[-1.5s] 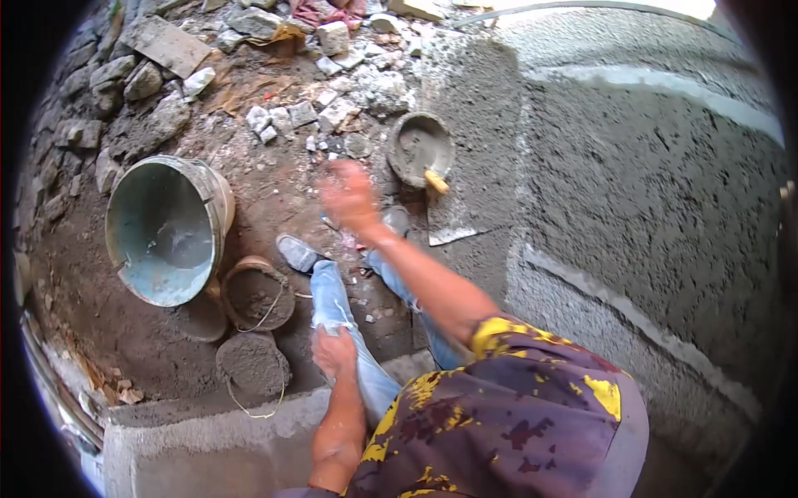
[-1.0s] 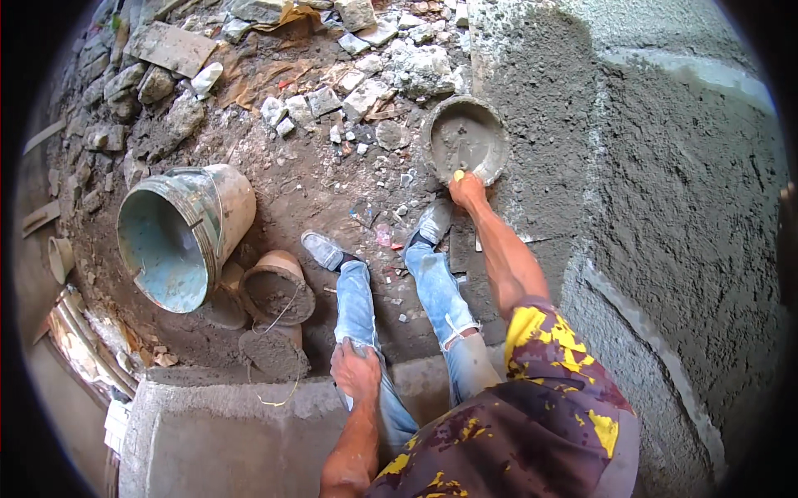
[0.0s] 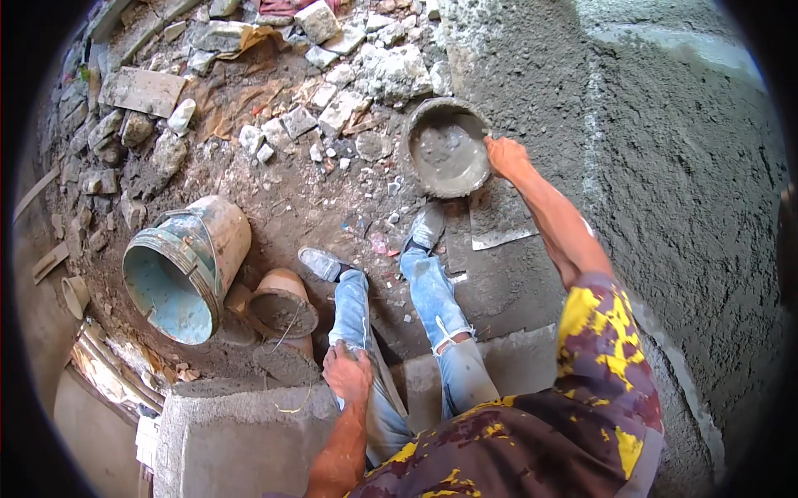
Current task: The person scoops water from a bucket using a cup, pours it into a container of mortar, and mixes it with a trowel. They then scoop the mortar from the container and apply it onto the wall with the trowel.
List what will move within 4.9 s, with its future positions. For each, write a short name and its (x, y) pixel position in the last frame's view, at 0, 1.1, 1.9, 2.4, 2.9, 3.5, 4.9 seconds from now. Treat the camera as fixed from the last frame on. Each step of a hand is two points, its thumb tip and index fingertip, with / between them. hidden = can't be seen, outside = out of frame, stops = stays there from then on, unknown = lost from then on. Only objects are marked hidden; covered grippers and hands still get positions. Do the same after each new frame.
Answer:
trowel with yellow handle: (480, 137) (458, 156) (450, 182) (436, 187) (458, 191) (471, 171) (467, 145)
right hand: (495, 155)/(498, 154) (468, 175)/(469, 167) (472, 185)/(472, 176) (453, 198)/(451, 199) (471, 205)/(469, 192) (480, 181)/(482, 172) (465, 188)/(464, 175)

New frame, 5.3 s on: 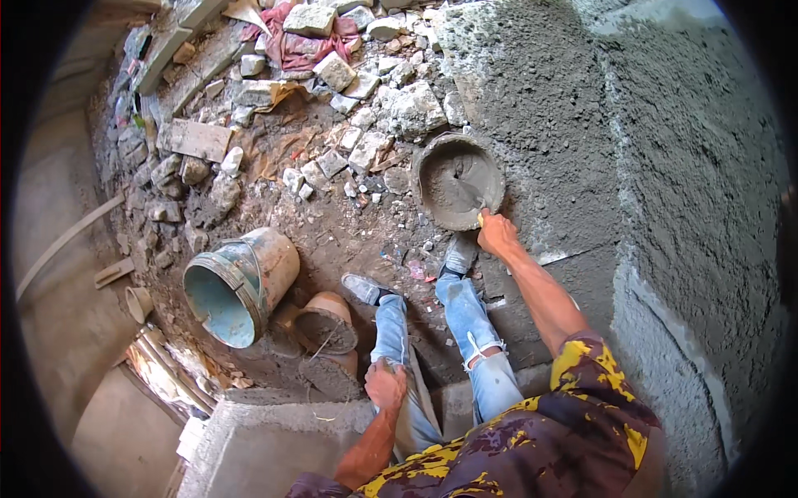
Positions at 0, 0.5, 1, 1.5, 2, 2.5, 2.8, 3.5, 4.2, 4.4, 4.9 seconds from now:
gray mortar bucket: (458, 182) (458, 182) (464, 181) (477, 186) (446, 248) (421, 332) (427, 391) (506, 463) (451, 471) (396, 462) (414, 454)
trowel with yellow handle: (473, 203) (488, 201) (533, 317) (555, 324) (483, 240) (445, 326) (480, 353) (561, 434) (484, 439) (410, 450) (709, 370)
left hand: (401, 367)/(383, 361) (374, 285)/(356, 273) (431, 176)/(416, 164) (427, 191)/(427, 190) (400, 266)/(401, 248) (370, 341)/(370, 324) (359, 380)/(363, 356) (443, 453)/(444, 435) (399, 458)/(398, 445) (353, 450)/(348, 438) (371, 460)/(362, 453)
right hand: (488, 228)/(487, 212) (502, 249)/(508, 223) (525, 350)/(534, 346) (535, 347)/(538, 353) (494, 270)/(497, 271) (468, 361)/(470, 356) (485, 388)/(489, 382) (570, 451)/(574, 445) (492, 466)/(505, 456) (442, 472)/(453, 456) (681, 406)/(679, 395)

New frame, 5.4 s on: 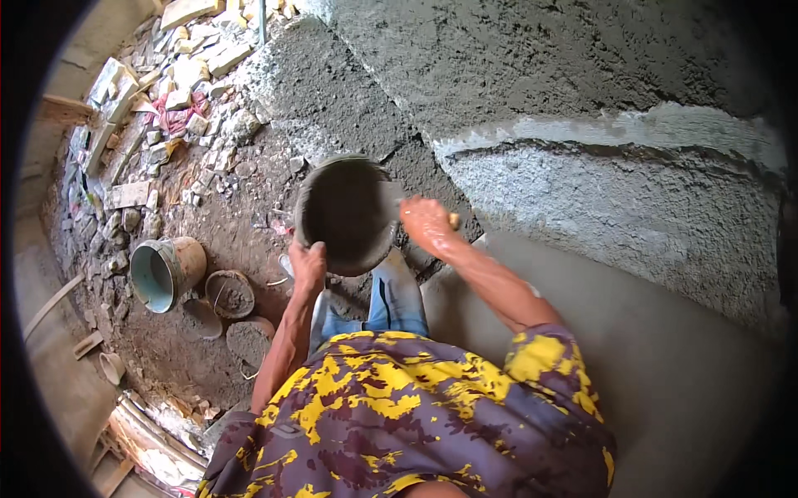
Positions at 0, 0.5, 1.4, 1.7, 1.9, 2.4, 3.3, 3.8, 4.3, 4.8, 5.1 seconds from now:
gray mortar bucket: (348, 217) (284, 254) (310, 245) (312, 231) (284, 238) (243, 287) (289, 239) (238, 291) (299, 245) (279, 236) (235, 278)
trowel with yellow handle: (391, 202) (298, 253) (401, 167) (346, 234) (309, 239) (313, 240) (319, 241) (336, 211) (358, 172) (305, 236) (235, 314)
left hand: (318, 246)/(315, 227) (262, 289)/(255, 272) (281, 275)/(277, 260) (282, 263)/(280, 243) (259, 271)/(254, 253) (233, 321)/(224, 308) (264, 273)/(259, 254) (233, 328)/(223, 315) (274, 275)/(269, 261) (256, 272)/(250, 251) (230, 316)/(220, 303)
right hand: (416, 216)/(418, 210) (331, 278)/(341, 269) (456, 198)/(459, 184) (366, 250)/(377, 246) (348, 265)/(359, 258) (489, 223)/(481, 215) (354, 269)/(367, 263) (346, 237)/(342, 236) (416, 196)/(419, 186) (341, 263)/(349, 254) (290, 309)/(291, 299)

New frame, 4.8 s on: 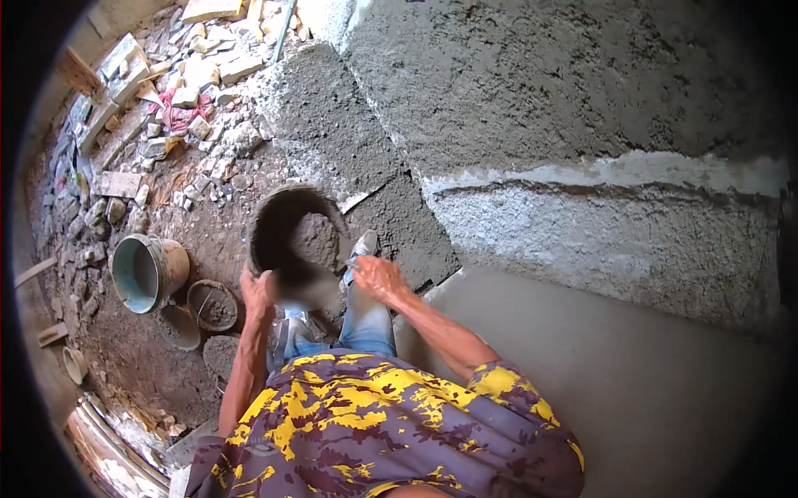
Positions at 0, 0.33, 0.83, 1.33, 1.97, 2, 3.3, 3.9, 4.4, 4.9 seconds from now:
gray mortar bucket: (298, 242) (241, 280) (278, 275) (309, 245) (233, 302) (238, 304) (233, 292) (319, 247) (291, 246) (226, 296)
trowel with yellow handle: (322, 245) (253, 310) (481, 84) (330, 251) (521, 144) (562, 144) (283, 302) (389, 224) (318, 243) (328, 243)
left hand: (271, 274)/(266, 253) (232, 318)/(221, 304) (262, 306)/(254, 293) (278, 271)/(274, 251) (223, 343)/(210, 328) (227, 338)/(214, 323) (224, 333)/(213, 317) (286, 270)/(282, 252) (264, 274)/(257, 251) (221, 337)/(209, 326)
right hand: (354, 274)/(361, 267) (313, 308)/(309, 301) (501, 141)/(502, 143) (367, 273)/(375, 267) (481, 193)/(472, 195) (520, 188)/(512, 189) (358, 296)/(350, 290) (423, 245)/(424, 242) (350, 272)/(358, 266) (426, 167)/(413, 170)

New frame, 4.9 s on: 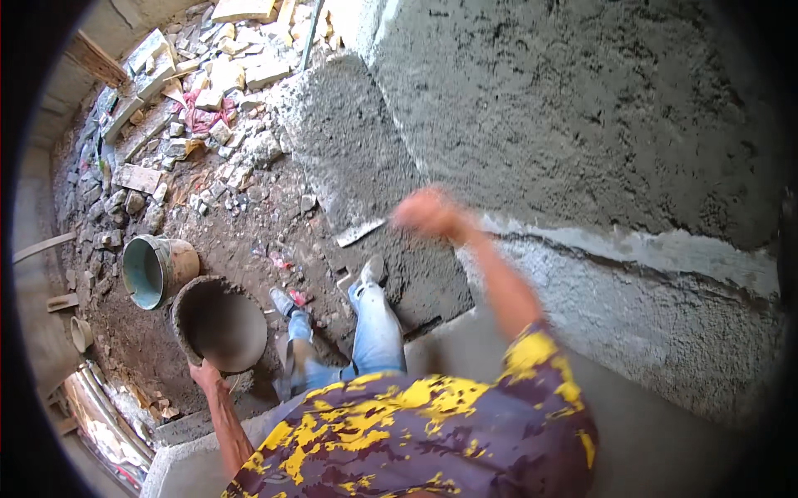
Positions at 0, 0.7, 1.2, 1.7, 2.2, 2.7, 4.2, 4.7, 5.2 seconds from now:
gray mortar bucket: (219, 325) (294, 286) (232, 302) (250, 323) (336, 243) (259, 264) (242, 167) (179, 209) (278, 144)
trowel with yellow handle: (314, 291) (329, 289) (228, 314) (524, 64) (363, 239) (252, 267) (225, 153) (487, 28) (301, 153)
left hand: (211, 363)/(202, 351) (268, 308)/(262, 287) (217, 332)/(211, 319) (245, 356)/(230, 345) (303, 268)/(297, 253) (248, 307)/(231, 291) (213, 199)/(209, 187) (158, 232)/(148, 220) (242, 164)/(244, 149)
right hand: (418, 223)/(404, 224) (342, 297)/(350, 294) (266, 329)/(273, 320) (507, 128)/(501, 125) (371, 258)/(378, 255) (302, 283)/(305, 273) (249, 172)/(260, 173) (442, 60)/(441, 73) (315, 159)/(319, 160)

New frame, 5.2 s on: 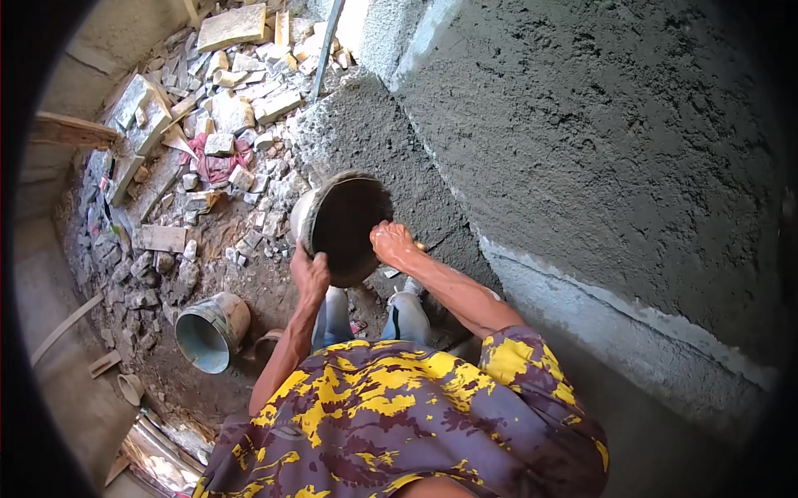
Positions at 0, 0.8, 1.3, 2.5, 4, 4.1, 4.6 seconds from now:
gray mortar bucket: (345, 229) (242, 275) (275, 259) (234, 295) (237, 293) (252, 284) (393, 272)
trowel with yellow handle: (368, 232) (256, 297) (395, 180) (551, 70) (624, 133) (604, 157) (404, 279)
left hand: (312, 257)/(307, 236) (231, 316)/(216, 298) (256, 294)/(245, 281) (224, 318)/(208, 305) (225, 320)/(213, 306) (237, 317)/(226, 308) (360, 304)/(351, 282)
right hand: (384, 239)/(387, 237) (328, 292)/(315, 288) (432, 224)/(434, 218) (536, 108)/(527, 119) (575, 166)/(566, 178) (566, 196)/(565, 200) (416, 292)/(418, 287)

